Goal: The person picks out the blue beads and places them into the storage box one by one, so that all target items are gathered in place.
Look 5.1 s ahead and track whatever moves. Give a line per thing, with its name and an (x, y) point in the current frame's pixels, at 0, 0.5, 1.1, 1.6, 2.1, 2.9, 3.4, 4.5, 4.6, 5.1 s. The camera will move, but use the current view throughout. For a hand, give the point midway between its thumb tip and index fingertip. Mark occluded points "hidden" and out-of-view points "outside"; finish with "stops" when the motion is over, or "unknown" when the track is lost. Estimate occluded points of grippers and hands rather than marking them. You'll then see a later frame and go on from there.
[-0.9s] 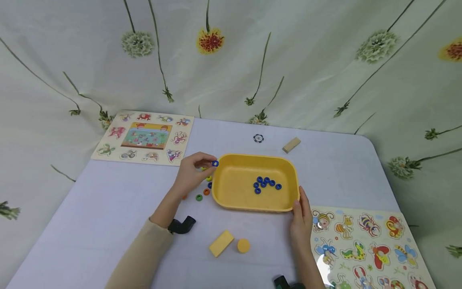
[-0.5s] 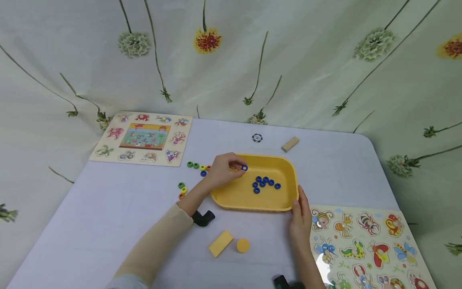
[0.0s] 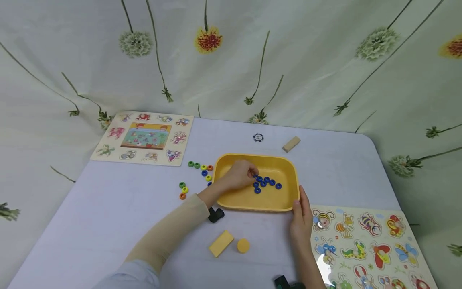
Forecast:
blue ring bead: (204, 173) (204, 173) (204, 173) (204, 173) (204, 173) (215, 164) (247, 174) (253, 184) stops
left hand: (247, 177) (248, 178) (195, 163) (193, 170) (196, 173) (208, 165) (239, 175) (235, 177) (223, 174) (192, 172)

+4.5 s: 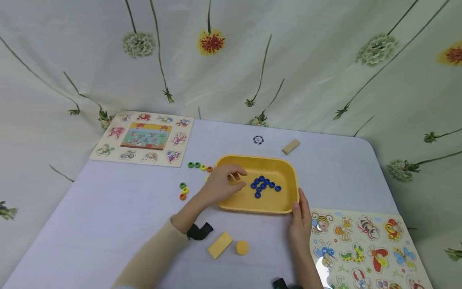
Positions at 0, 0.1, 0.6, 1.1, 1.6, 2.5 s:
left hand: (235, 179) (224, 175) (192, 173) (203, 184) (203, 183) unknown

